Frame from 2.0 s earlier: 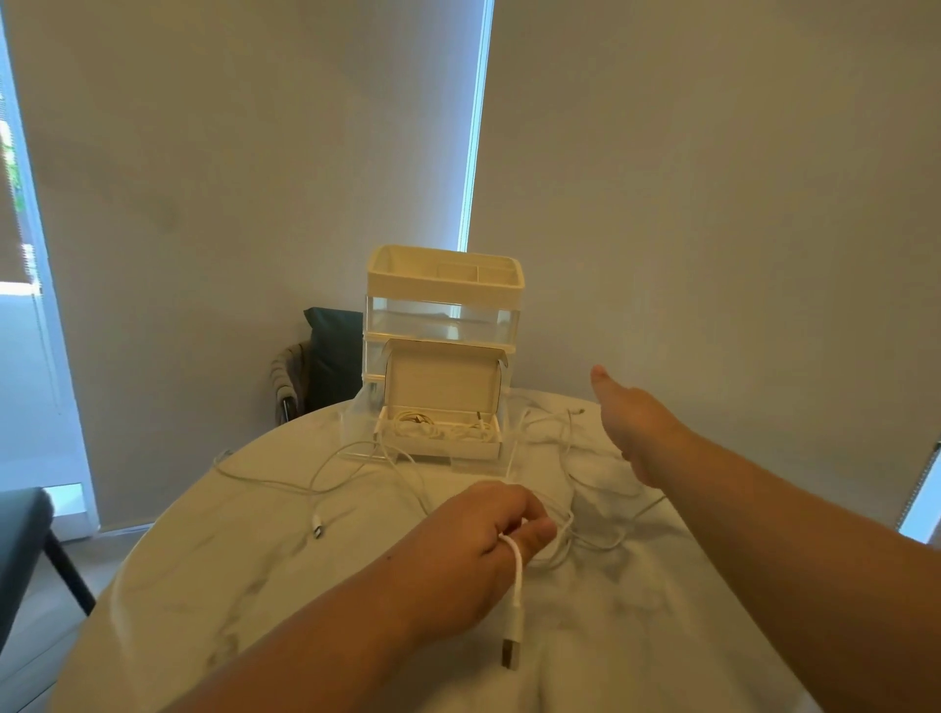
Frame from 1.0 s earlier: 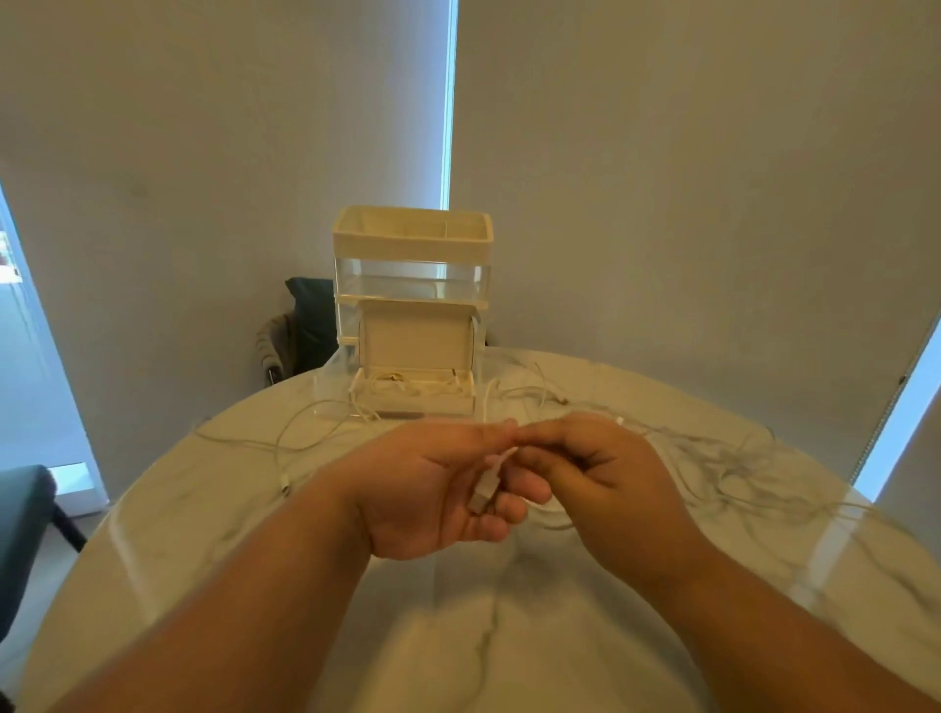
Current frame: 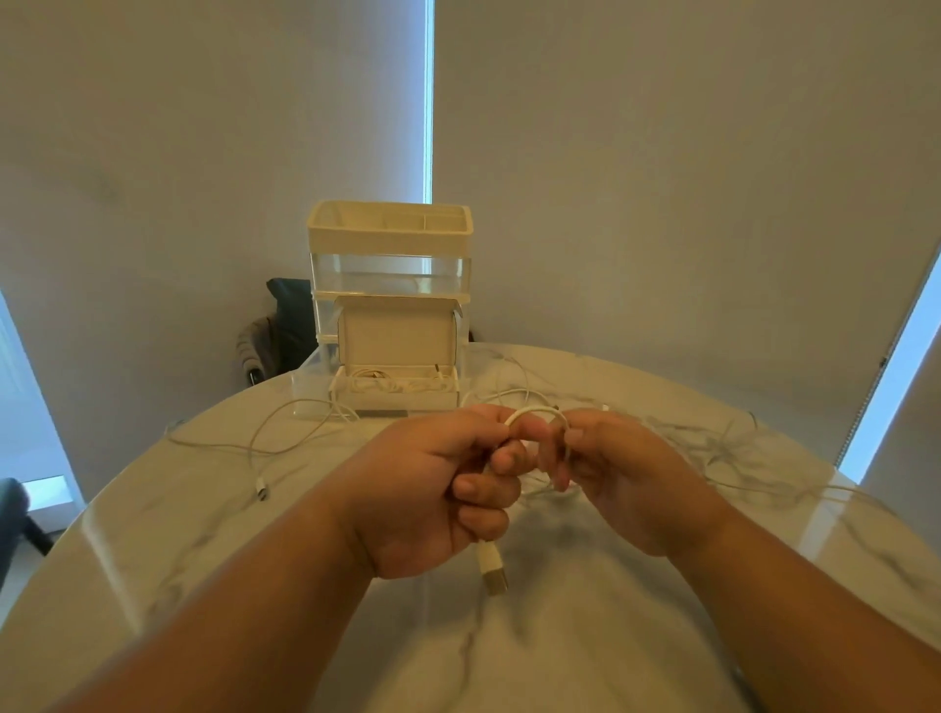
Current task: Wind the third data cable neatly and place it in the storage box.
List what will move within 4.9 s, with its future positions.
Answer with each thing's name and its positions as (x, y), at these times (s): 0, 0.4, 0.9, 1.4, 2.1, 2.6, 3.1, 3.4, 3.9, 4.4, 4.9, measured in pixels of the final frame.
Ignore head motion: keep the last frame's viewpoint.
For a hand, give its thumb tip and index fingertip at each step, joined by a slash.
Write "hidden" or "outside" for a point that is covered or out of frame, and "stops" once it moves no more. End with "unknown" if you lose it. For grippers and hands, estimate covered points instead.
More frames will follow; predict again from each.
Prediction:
white USB data cable: (529, 412) (523, 426) (526, 434) (539, 431) (509, 405) (505, 398) (466, 420) (474, 428) (476, 426) (537, 419) (492, 415)
left hand: (517, 430)/(556, 439) (522, 449)/(551, 467) (534, 474)/(588, 482) (549, 473)/(572, 503) (487, 401)/(488, 428) (504, 425)/(534, 428) (460, 379)/(491, 376) (464, 376)/(514, 378) (473, 375)/(514, 369) (538, 444)/(569, 468) (456, 360)/(465, 385)
right hand: (560, 431)/(549, 461) (555, 401)/(552, 399) (545, 408)/(539, 400) (565, 387)/(564, 389) (528, 422)/(512, 434) (555, 417)/(548, 398) (478, 482)/(490, 520) (509, 483)/(520, 524) (513, 494)/(508, 526) (563, 389)/(547, 395) (503, 450)/(491, 476)

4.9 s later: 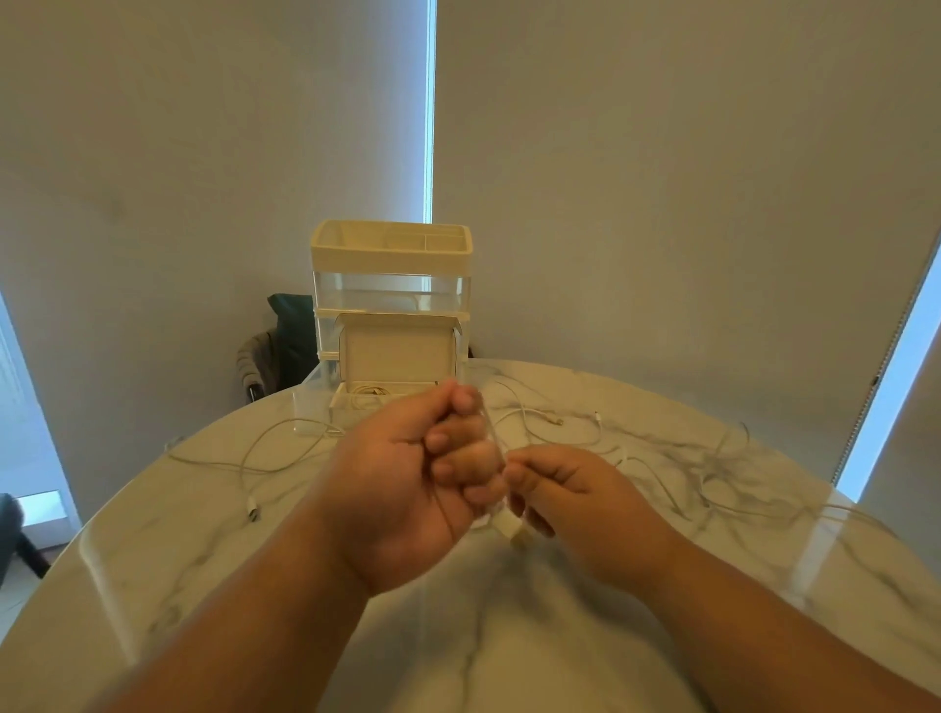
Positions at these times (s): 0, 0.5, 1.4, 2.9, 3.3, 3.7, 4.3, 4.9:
white USB data cable: (493, 435) (424, 436) (519, 448) (496, 401) (459, 431) (428, 428) (427, 396) (494, 442)
left hand: (457, 381)/(467, 406) (396, 378)/(425, 363) (508, 437)/(542, 498) (472, 404)/(462, 442) (413, 375)/(430, 358) (413, 383)/(437, 368) (439, 405)/(464, 392) (497, 452)/(520, 475)
right hand: (503, 469)/(491, 495) (476, 513)/(489, 530) (533, 443)/(520, 465) (576, 419)/(580, 399) (507, 471)/(497, 523) (462, 534)/(467, 513) (491, 501)/(474, 500) (544, 435)/(520, 451)

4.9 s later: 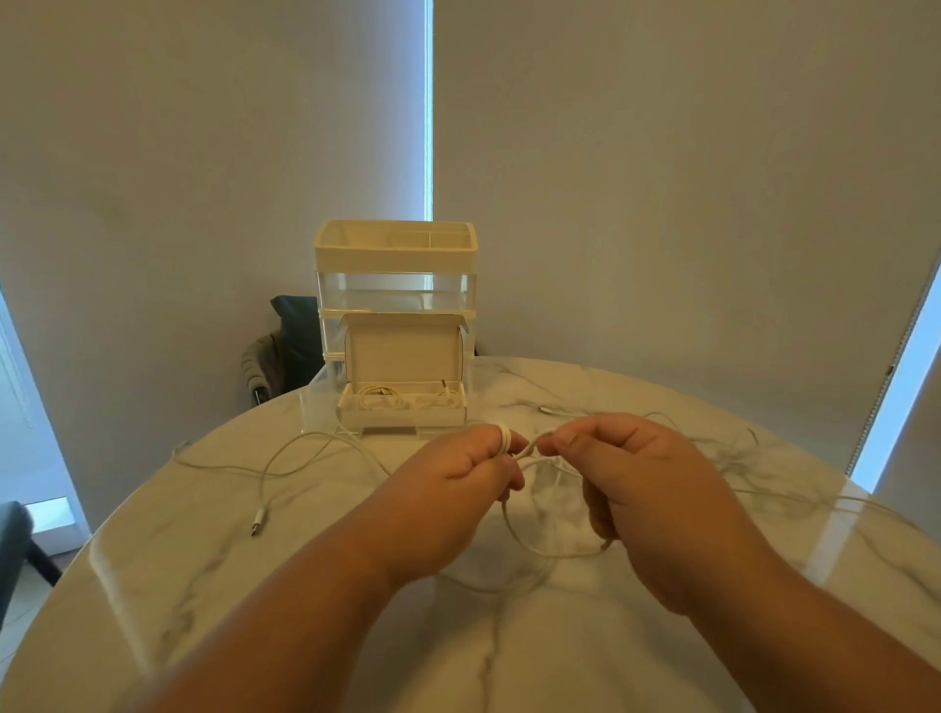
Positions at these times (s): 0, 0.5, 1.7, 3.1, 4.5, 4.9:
white USB data cable: (507, 441) (543, 454) (532, 450) (464, 405) (531, 484) (522, 449)
left hand: (510, 451)/(535, 474) (545, 466)/(562, 502) (545, 456)/(575, 504) (480, 413)/(505, 399) (542, 499)/(567, 521) (525, 458)/(547, 513)
right hand: (559, 432)/(536, 449) (581, 411)/(564, 411) (566, 430)/(557, 434) (489, 497)/(472, 492) (545, 451)/(557, 460) (577, 427)/(567, 433)

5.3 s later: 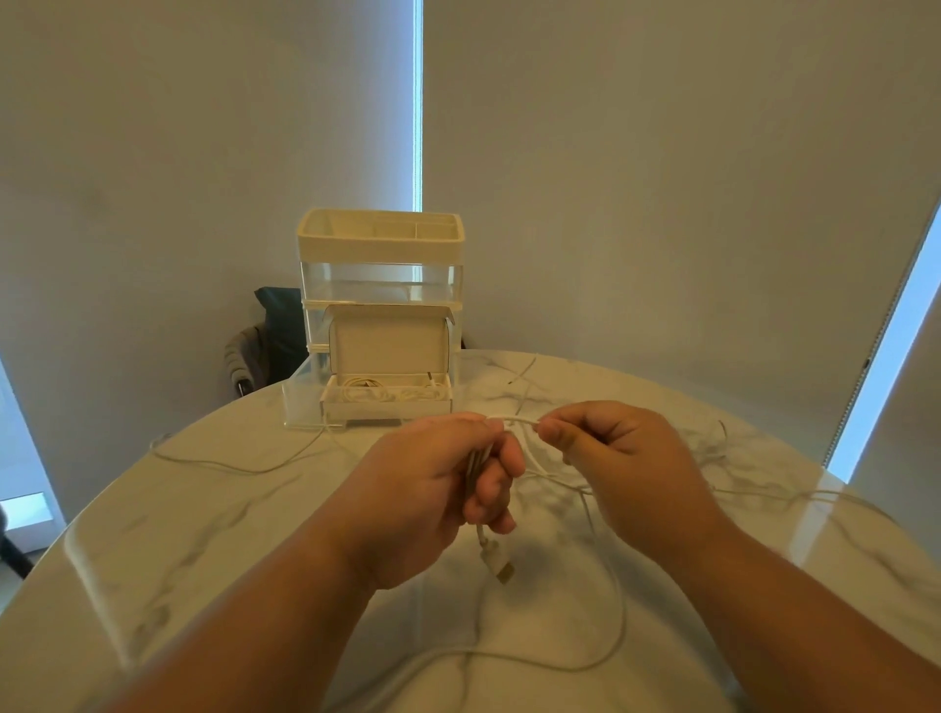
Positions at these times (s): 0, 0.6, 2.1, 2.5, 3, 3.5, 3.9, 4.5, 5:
white USB data cable: (493, 438) (485, 431) (415, 418) (397, 413) (401, 403) (400, 393) (463, 432) (509, 466) (522, 479)
left hand: (499, 425)/(527, 477) (483, 410)/(498, 456) (398, 381)/(427, 367) (375, 377)/(405, 369) (410, 379)/(424, 367) (416, 389)/(433, 375) (472, 441)/(494, 445) (510, 481)/(533, 499) (527, 492)/(550, 516)
right hand: (541, 421)/(533, 431) (536, 425)/(550, 362) (433, 520)/(409, 540) (463, 493)/(447, 505) (464, 496)/(456, 509) (504, 470)/(501, 482) (525, 444)/(511, 458) (546, 423)/(529, 427) (545, 425)/(532, 428)

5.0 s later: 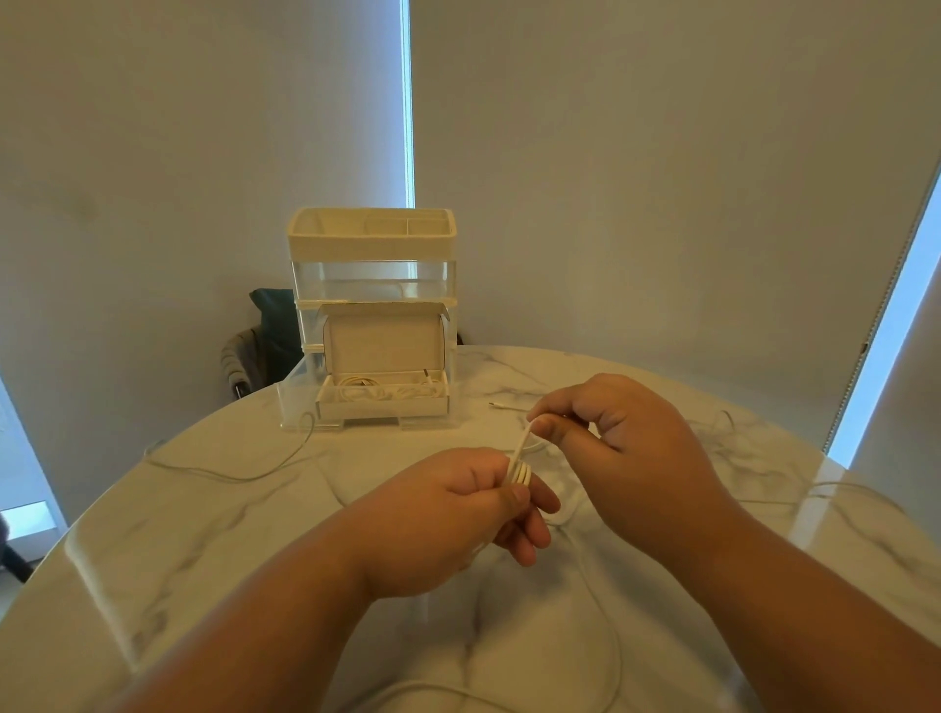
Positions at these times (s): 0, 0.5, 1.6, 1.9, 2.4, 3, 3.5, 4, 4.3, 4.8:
white USB data cable: (518, 473) (519, 485) (431, 420) (408, 426) (416, 442) (420, 433) (492, 499) (504, 513) (493, 485) (485, 487)
left hand: (523, 487)/(547, 510) (544, 470)/(574, 521) (425, 374)/(453, 357) (406, 395)/(424, 376) (414, 414)/(434, 402) (428, 416)/(440, 396) (510, 477)/(513, 501) (522, 494)/(550, 502) (517, 466)/(553, 471) (506, 459)/(555, 460)
right hand: (539, 419)/(526, 423) (542, 423)/(531, 419) (477, 506)/(454, 512) (446, 528)/(438, 538) (448, 525)/(463, 538) (459, 497)/(485, 521) (497, 478)/(478, 483) (510, 464)/(504, 472) (551, 418)/(511, 419) (512, 508)/(483, 483)

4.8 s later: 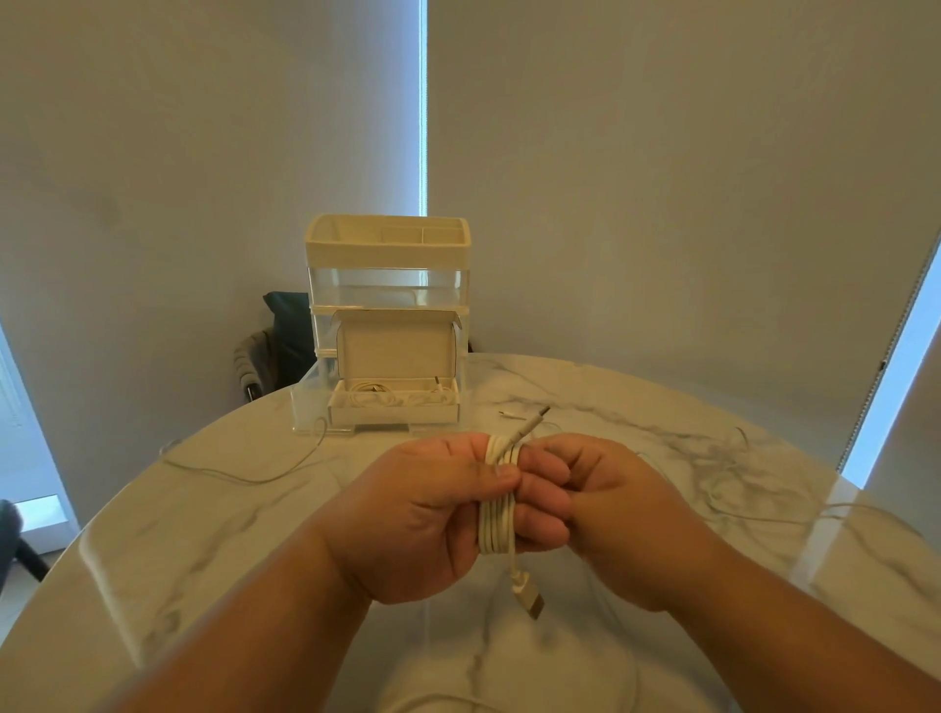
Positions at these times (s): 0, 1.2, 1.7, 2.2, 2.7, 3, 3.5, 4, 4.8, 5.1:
white USB data cable: (498, 500) (489, 480) (480, 500) (480, 469) (492, 455) (497, 458) (484, 470) (490, 511) (494, 490) (505, 485)
left hand: (520, 473)/(569, 476) (497, 497)/(529, 496) (500, 502)/(536, 508) (493, 445)/(522, 445) (504, 450)/(530, 437) (506, 449)/(535, 444) (494, 440)/(512, 455) (504, 494)/(535, 510) (505, 470)/(524, 479) (506, 459)/(527, 471)
right hand: (524, 521)/(496, 496) (511, 516)/(494, 507) (520, 502)/(493, 489) (550, 472)/(533, 430) (477, 498)/(483, 496) (486, 492)/(487, 506) (498, 467)/(495, 481) (511, 481)/(483, 471) (510, 475)/(480, 480) (520, 467)/(493, 470)

